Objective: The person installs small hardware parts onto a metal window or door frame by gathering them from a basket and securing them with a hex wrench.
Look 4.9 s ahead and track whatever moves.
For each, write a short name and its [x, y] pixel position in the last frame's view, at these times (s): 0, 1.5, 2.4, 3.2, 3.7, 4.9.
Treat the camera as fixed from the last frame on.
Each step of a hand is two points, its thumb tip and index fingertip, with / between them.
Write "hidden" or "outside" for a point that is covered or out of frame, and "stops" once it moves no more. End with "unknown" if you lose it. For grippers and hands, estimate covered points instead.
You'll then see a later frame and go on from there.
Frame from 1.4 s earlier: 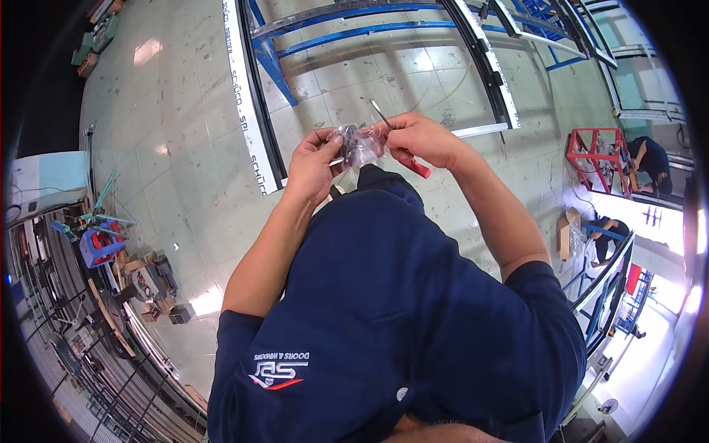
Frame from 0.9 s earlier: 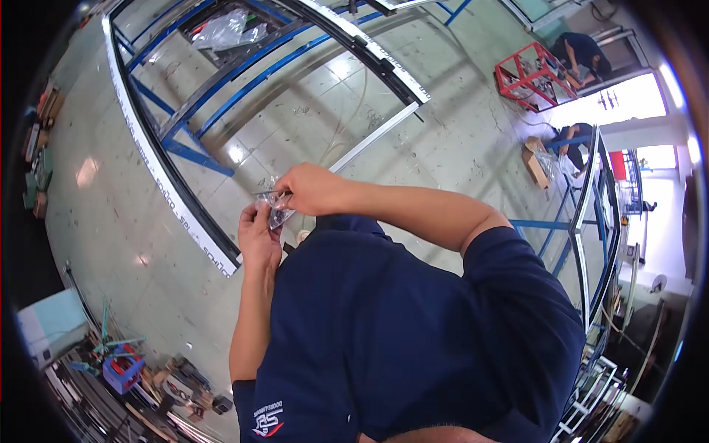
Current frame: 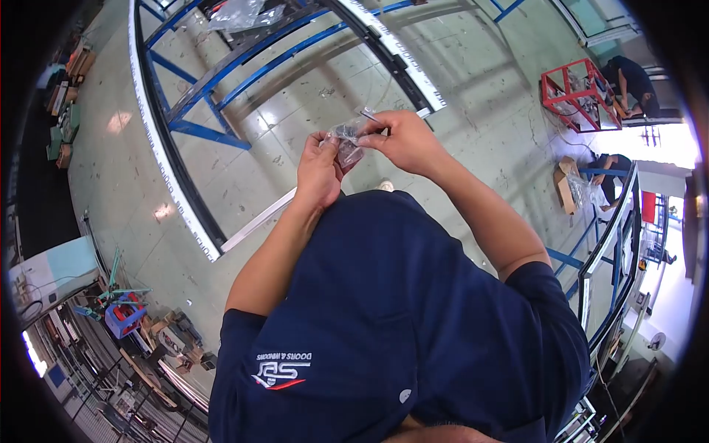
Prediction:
red T-handle hex wrench: [379, 122] [386, 142] hidden [478, 117] [475, 112] [356, 97]
small clear plastic bag of hardware: [350, 142] [342, 160] [404, 102] [409, 101] [410, 101] [331, 124]
small black hardware part: [345, 134] [351, 123] [400, 85] [400, 88] [400, 87] [317, 110]
left hand: [332, 136]/[334, 129] [352, 129]/[355, 126] [408, 85]/[402, 89] [412, 89]/[401, 87] [411, 88]/[400, 86] [339, 111]/[322, 112]
right hand: [365, 142]/[365, 136] [365, 124]/[364, 122] [463, 118]/[465, 107] [466, 118]/[467, 106] [462, 115]/[462, 106] [372, 82]/[370, 87]

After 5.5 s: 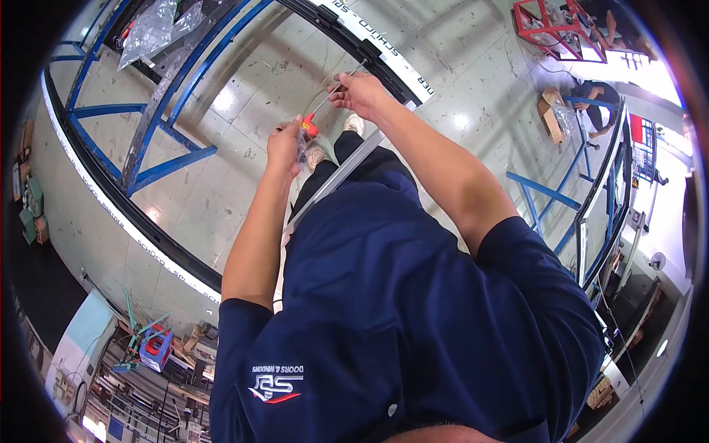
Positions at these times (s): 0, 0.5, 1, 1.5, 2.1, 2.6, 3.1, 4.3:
red T-handle hex wrench: [329, 100] [328, 106] [346, 119] [370, 47] [382, 74] [399, 109] [412, 102] [411, 101]
small clear plastic bag of hardware: [301, 150] [264, 167] [251, 183] [279, 178] [332, 138] [359, 130] [375, 113] [394, 96]
small black hardware part: [280, 130] [243, 155] [231, 165] [258, 153] [335, 107] [361, 99] [385, 85] [375, 72]
left hand: [299, 114]/[298, 126] [255, 141]/[261, 146] [234, 162]/[242, 156] [259, 153]/[270, 142] [331, 108]/[338, 101] [361, 97]/[366, 90] [376, 84]/[379, 81] [381, 72]/[374, 70]
right hand: [341, 73]/[336, 80] [341, 73]/[338, 82] [340, 82]/[335, 89] [365, 56]/[381, 46] [364, 87]/[375, 80] [372, 106]/[376, 99] [386, 96]/[393, 90] [404, 106]/[410, 104]

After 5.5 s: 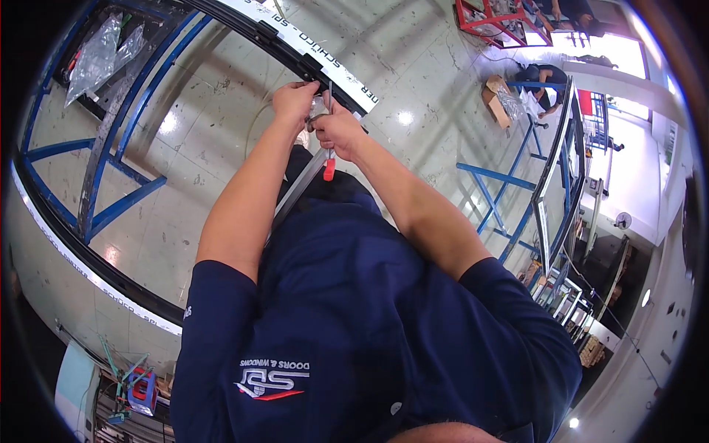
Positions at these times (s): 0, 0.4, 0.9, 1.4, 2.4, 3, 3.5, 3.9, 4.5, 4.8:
red T-handle hex wrench: [330, 135] [335, 133] [260, 78] [273, 113] [275, 124] [277, 119] [272, 117] [266, 108] [308, 59] [315, 57]
small clear plastic bag of hardware: [317, 110] [319, 109] hidden hidden hidden hidden hidden hidden [337, 109] [333, 109]
left hand: [316, 82]/[312, 85] [319, 84]/[314, 87] [323, 88]/[317, 89] [329, 92]/[324, 92] [354, 121]/[362, 118] [362, 93]/[367, 88] [327, 93]/[332, 98] [329, 90]/[322, 91] [325, 89]/[318, 91] [322, 84]/[321, 88]
right hand: [311, 126]/[313, 97] [318, 121]/[314, 97] [271, 48]/[258, 63] [286, 85]/[273, 102] [332, 92]/[289, 104] [327, 92]/[277, 102] [288, 85]/[276, 102] [268, 68]/[271, 74] [306, 69]/[325, 64] [310, 71]/[328, 65]

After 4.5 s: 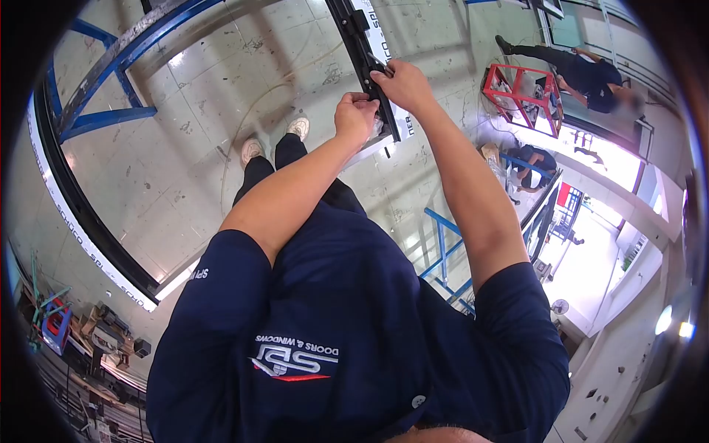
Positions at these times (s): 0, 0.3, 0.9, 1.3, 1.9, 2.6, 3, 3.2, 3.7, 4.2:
red T-handle hex wrench: [380, 68] [387, 70] [420, 130] [361, 134] [323, 111] [319, 104] stops
small clear plastic bag of hardware: [377, 124] [375, 123] [367, 118] [344, 118] [307, 116] hidden hidden hidden hidden hidden
left hand: [377, 102]/[368, 99] [378, 96]/[374, 98] [375, 92]/[371, 96] [362, 94]/[355, 93] [320, 121]/[315, 110] [310, 112]/[304, 110] [310, 110]/[305, 104] [318, 111]/[309, 108] [317, 108]/[308, 102] [317, 106]/[308, 98]
right hand: [375, 76]/[391, 80] [377, 79]/[393, 82] [429, 101]/[411, 97] [374, 105]/[367, 104] [337, 92]/[333, 95] [339, 87]/[335, 88] [342, 86]/[335, 89] stops

